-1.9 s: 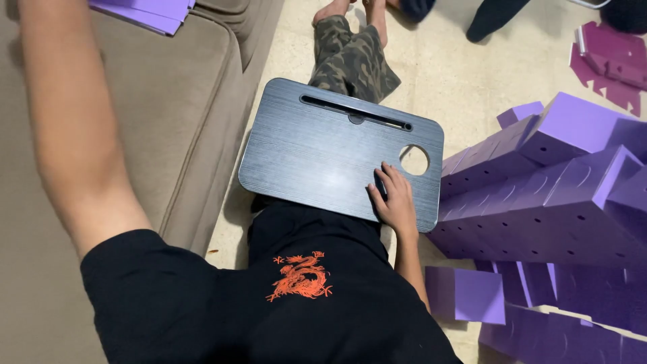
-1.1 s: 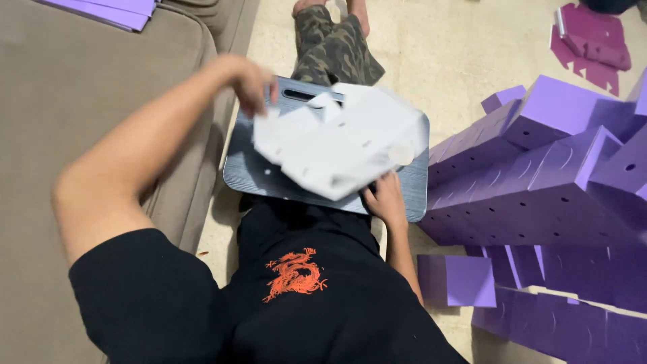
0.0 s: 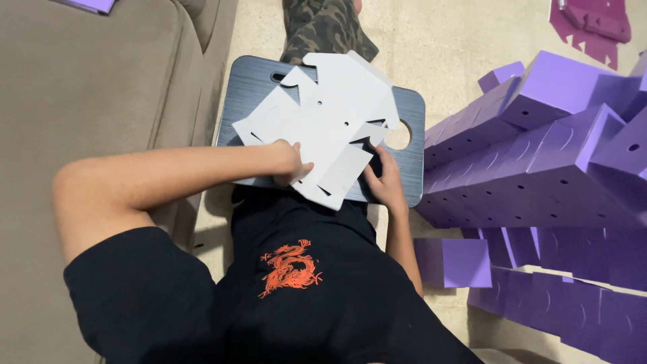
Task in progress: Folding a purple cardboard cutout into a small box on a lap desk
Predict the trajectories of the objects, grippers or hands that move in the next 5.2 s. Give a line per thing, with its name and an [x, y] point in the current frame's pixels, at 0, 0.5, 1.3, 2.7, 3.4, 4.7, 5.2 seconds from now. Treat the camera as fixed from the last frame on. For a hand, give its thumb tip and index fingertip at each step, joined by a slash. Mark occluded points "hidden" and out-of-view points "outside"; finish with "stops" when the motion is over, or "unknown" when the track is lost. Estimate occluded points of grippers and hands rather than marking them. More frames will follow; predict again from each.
purple and white cardboard box cutout: [323, 129] [316, 115] [306, 117] [300, 122] [294, 120] stops
left hand: [280, 175]/[309, 160] [332, 159]/[337, 156] [293, 151]/[314, 119] [309, 160]/[319, 124] [319, 178]/[337, 154] stops
right hand: [365, 166]/[369, 142] [389, 153]/[404, 138] [352, 168]/[358, 154] [345, 169]/[352, 144] [352, 165]/[353, 153] [350, 129]/[354, 132] [351, 104]/[354, 107]

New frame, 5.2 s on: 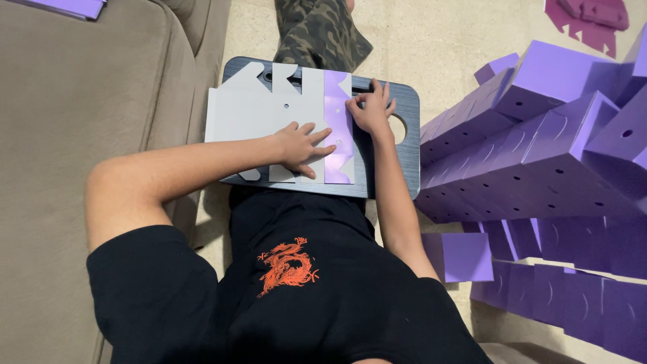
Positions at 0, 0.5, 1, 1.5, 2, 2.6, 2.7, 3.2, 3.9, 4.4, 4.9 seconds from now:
purple and white cardboard box cutout: [289, 119] [289, 117] [291, 122] [313, 126] [313, 119] [318, 114] [321, 113] [317, 124] [303, 106] stops
left hand: [316, 177]/[333, 149] [315, 179]/[334, 150] [314, 182]/[335, 152] [328, 174]/[349, 152] [360, 136]/[355, 112] [332, 112]/[327, 104] [322, 116]/[319, 108] [314, 138]/[295, 126] [303, 120]/[302, 91] [313, 134]/[302, 93] [310, 140]/[320, 112]
right hand: [347, 102]/[350, 106] [353, 92]/[356, 96] [352, 115]/[355, 94] [359, 103]/[352, 86] [360, 101]/[348, 89] [348, 103]/[348, 97] [349, 107]/[351, 97] [340, 114]/[338, 109] [341, 127]/[343, 130] [336, 124]/[338, 130] [330, 136]/[332, 139]

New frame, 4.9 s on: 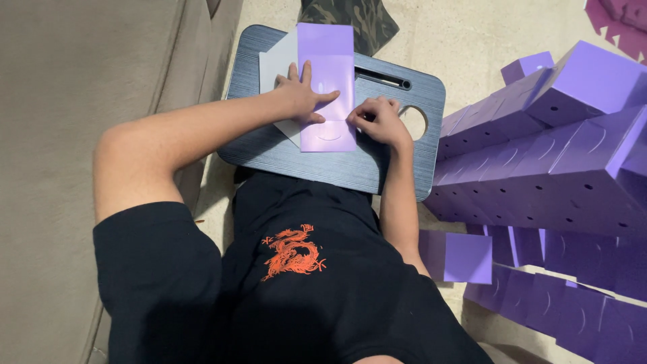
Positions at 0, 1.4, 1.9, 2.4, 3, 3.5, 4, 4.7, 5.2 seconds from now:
purple and white cardboard box cutout: [321, 88] [323, 108] [323, 110] [326, 117] [323, 115] [337, 115] [359, 119] [368, 120] [373, 121]
left hand: [326, 121]/[339, 92] [321, 144]/[340, 117] [319, 148]/[339, 121] [314, 130]/[340, 101] [308, 96]/[276, 76] [370, 86]/[343, 65] [358, 112]/[351, 96] [353, 131]/[377, 98] [339, 135]/[367, 105]
right hand: [348, 119]/[349, 122] [351, 96]/[355, 102] [355, 84]/[358, 89] [360, 80]/[364, 81] [361, 80]/[366, 77] [367, 79]/[367, 75] [405, 73]/[386, 51] [428, 68]/[417, 32] [417, 70]/[415, 42]

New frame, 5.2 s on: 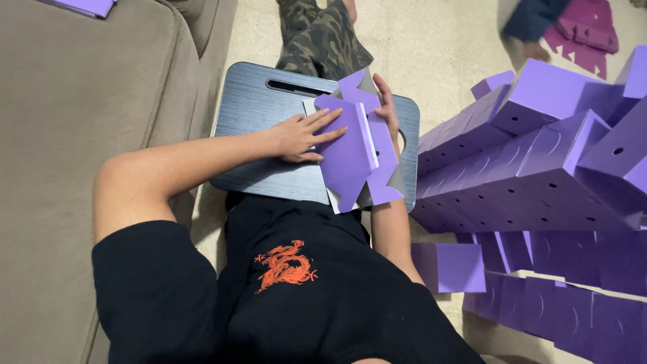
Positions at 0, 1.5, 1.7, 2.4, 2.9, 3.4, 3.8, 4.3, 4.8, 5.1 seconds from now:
purple and white cardboard box cutout: [352, 144] [339, 137] [338, 137] [339, 137] [340, 138] [340, 139] [341, 139] [340, 140] [342, 143] [336, 144]
left hand: [322, 159]/[345, 130] [330, 178]/[325, 170] [326, 181]/[324, 173] [321, 169]/[319, 166] [310, 148]/[310, 147] [292, 120]/[289, 118] [307, 141]/[304, 133] [298, 117]/[281, 114] [329, 119]/[309, 109] [342, 161]/[344, 120]
right hand: [386, 96]/[383, 72] [344, 158]/[353, 139] [343, 158]/[353, 139] [343, 158]/[352, 138] [343, 158]/[352, 139] [344, 159]/[352, 140] [343, 160]/[353, 140] [345, 161]/[353, 140] [352, 159]/[359, 135] [358, 158]/[358, 128]

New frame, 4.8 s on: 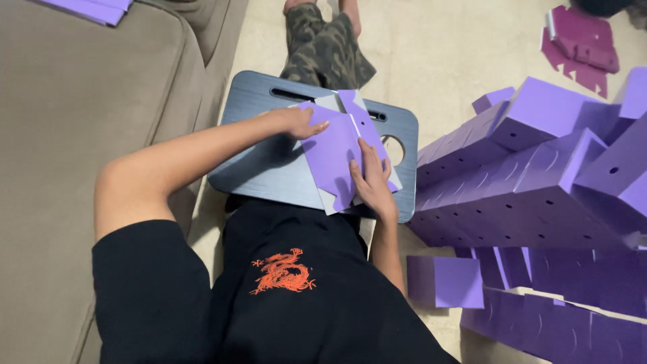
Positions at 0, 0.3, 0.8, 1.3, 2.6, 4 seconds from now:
purple and white cardboard box cutout: [342, 148] [335, 148] [308, 146] [301, 150] [305, 135] [305, 131]
left hand: [330, 124]/[310, 114] [341, 164]/[344, 125] [257, 170]/[261, 141] [324, 137]/[323, 130] [374, 196]/[364, 186] [362, 189]/[358, 181]
right hand: [351, 163]/[358, 139] [356, 161]/[356, 133] [349, 186]/[363, 154] [351, 183]/[334, 159] [377, 172]/[387, 168] [378, 168]/[359, 176]

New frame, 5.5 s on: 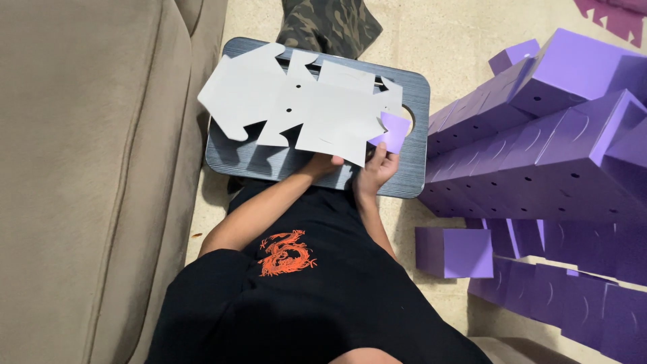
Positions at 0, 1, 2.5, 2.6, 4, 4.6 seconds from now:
purple and white cardboard box cutout: [308, 105] [319, 101] [331, 93] [327, 91] [335, 91] [335, 95]
left hand: [344, 145]/[346, 138] [334, 140]/[342, 120] [366, 131]/[358, 148] [366, 133]/[358, 150] [347, 117]/[349, 140] [342, 114]/[348, 138]
right hand: [384, 140]/[380, 149] [384, 150]/[381, 159] [372, 132]/[359, 150] [369, 131]/[358, 151] [366, 129]/[356, 145] [369, 128]/[357, 144]

